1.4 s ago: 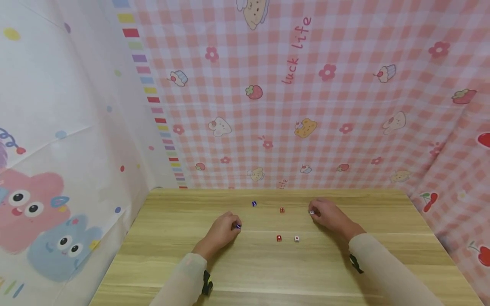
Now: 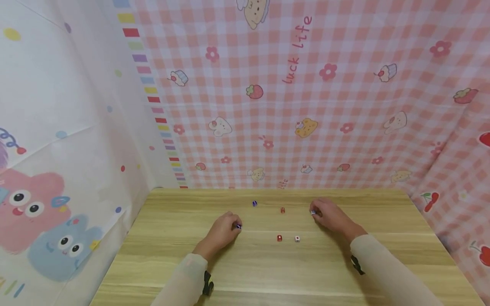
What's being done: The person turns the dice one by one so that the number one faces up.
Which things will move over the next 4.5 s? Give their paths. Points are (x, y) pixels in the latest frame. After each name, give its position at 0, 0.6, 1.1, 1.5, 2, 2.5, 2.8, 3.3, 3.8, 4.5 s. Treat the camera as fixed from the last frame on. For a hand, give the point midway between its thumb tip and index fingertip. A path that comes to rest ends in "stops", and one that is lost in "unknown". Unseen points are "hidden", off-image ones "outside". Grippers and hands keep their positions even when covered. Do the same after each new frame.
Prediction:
white die: (313, 212) (314, 213) (315, 212) (315, 212) (316, 213) (316, 213) (316, 213) (315, 224) (315, 236) (316, 238)
right hand: (308, 211) (309, 211) (309, 211) (309, 211) (311, 211) (310, 212) (309, 213) (308, 223) (308, 234) (308, 237)

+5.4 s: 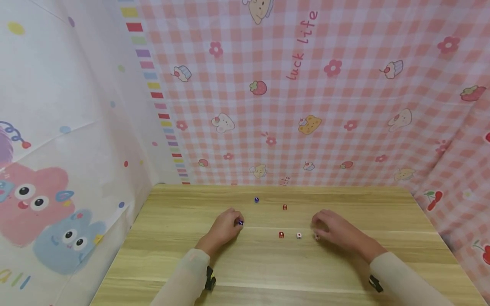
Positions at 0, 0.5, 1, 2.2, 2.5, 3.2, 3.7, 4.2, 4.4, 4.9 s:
right hand: (308, 224) (301, 211) (292, 205) (280, 205) (281, 205) (283, 205) stops

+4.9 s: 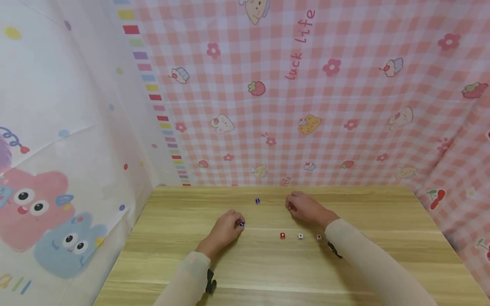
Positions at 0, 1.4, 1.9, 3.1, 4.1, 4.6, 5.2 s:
red die: (290, 208) (292, 208) (294, 208) (319, 219) (337, 235) stops
right hand: (286, 206) (288, 206) (288, 207) (311, 218) (328, 234) stops

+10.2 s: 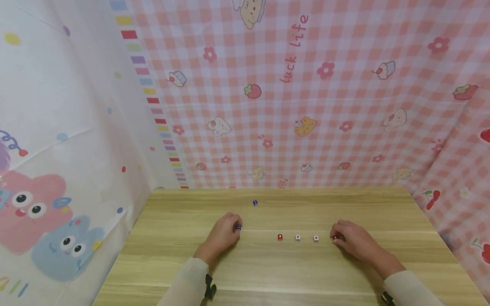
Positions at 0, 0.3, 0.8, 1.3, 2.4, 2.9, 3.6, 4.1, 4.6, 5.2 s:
blue die: (238, 227) (237, 227) (238, 228) (241, 228) (265, 236) stops
left hand: (238, 225) (238, 225) (239, 225) (243, 226) (265, 234) (264, 234) (256, 212) (254, 201) stops

